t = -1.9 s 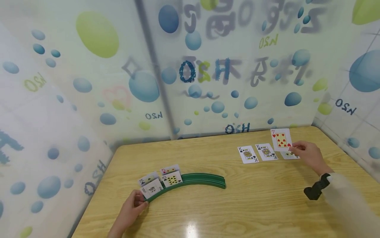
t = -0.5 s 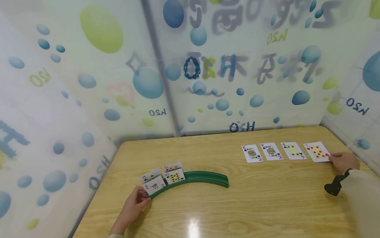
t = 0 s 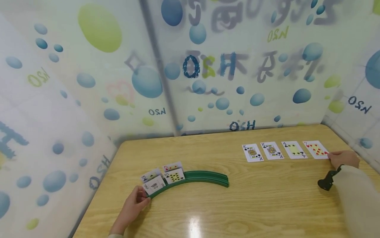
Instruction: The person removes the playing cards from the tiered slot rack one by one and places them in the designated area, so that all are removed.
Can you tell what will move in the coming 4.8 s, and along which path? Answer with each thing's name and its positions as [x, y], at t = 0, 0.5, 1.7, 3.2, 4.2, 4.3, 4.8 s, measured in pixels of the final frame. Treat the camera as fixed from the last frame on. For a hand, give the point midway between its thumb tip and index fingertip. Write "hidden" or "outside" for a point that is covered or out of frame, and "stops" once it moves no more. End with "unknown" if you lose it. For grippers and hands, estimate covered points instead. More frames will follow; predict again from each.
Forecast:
right hand: [329, 155] [330, 156] [301, 144] [199, 169] [182, 176] stops

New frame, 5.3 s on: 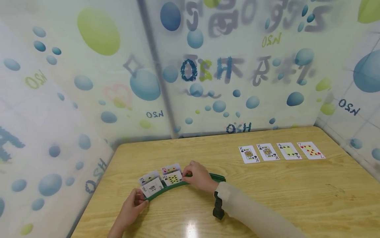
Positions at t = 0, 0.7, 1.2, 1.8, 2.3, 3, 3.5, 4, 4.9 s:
ten of spades card: [173, 178] [179, 173] [198, 164] [233, 157] [252, 164] [259, 175] [259, 180] stops
right hand: [179, 179] [185, 173] [204, 166] [238, 161] [257, 165] [264, 176] [263, 180] stops

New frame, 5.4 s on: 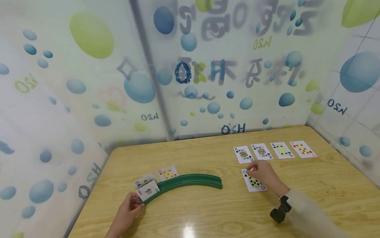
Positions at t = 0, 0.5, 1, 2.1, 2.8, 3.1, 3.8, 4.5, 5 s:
five of diamonds card: [168, 173] [168, 173] [168, 173] [168, 173] [169, 171] [171, 169] [181, 164] [202, 158] [218, 157]
right hand: [244, 172] [206, 173] [180, 174] [173, 178] [174, 175] [176, 172] [187, 168] [208, 163] [225, 162]

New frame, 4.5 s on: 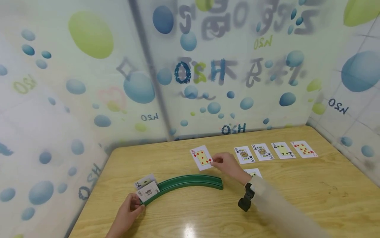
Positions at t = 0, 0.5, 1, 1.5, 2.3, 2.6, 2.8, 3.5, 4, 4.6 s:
five of diamonds card: [202, 158] [218, 157] [238, 155] [261, 154] [276, 171] [276, 175] stops
right hand: [208, 164] [225, 162] [245, 160] [268, 160] [284, 176] [284, 179] [284, 180] [284, 181] [285, 179] [263, 170]

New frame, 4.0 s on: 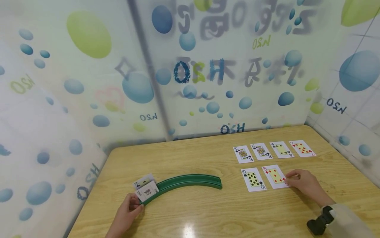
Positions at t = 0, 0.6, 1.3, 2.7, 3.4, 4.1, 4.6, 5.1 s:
right hand: [283, 178] [262, 170] [214, 167] [162, 187] [155, 188] [153, 189] [154, 188] [157, 185]

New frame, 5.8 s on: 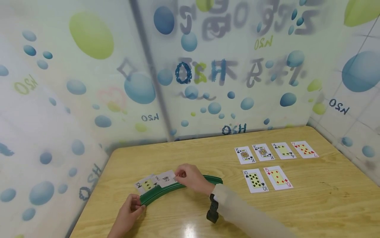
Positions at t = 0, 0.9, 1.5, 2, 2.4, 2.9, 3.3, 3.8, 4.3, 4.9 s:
joker card: [166, 178] [203, 161] [236, 154] [265, 151] [288, 152] [301, 169] [300, 173] [300, 173] [300, 174] [300, 179]
right hand: [171, 178] [208, 162] [241, 157] [271, 154] [293, 155] [308, 167] [305, 172] [306, 173] [307, 174] [278, 163]

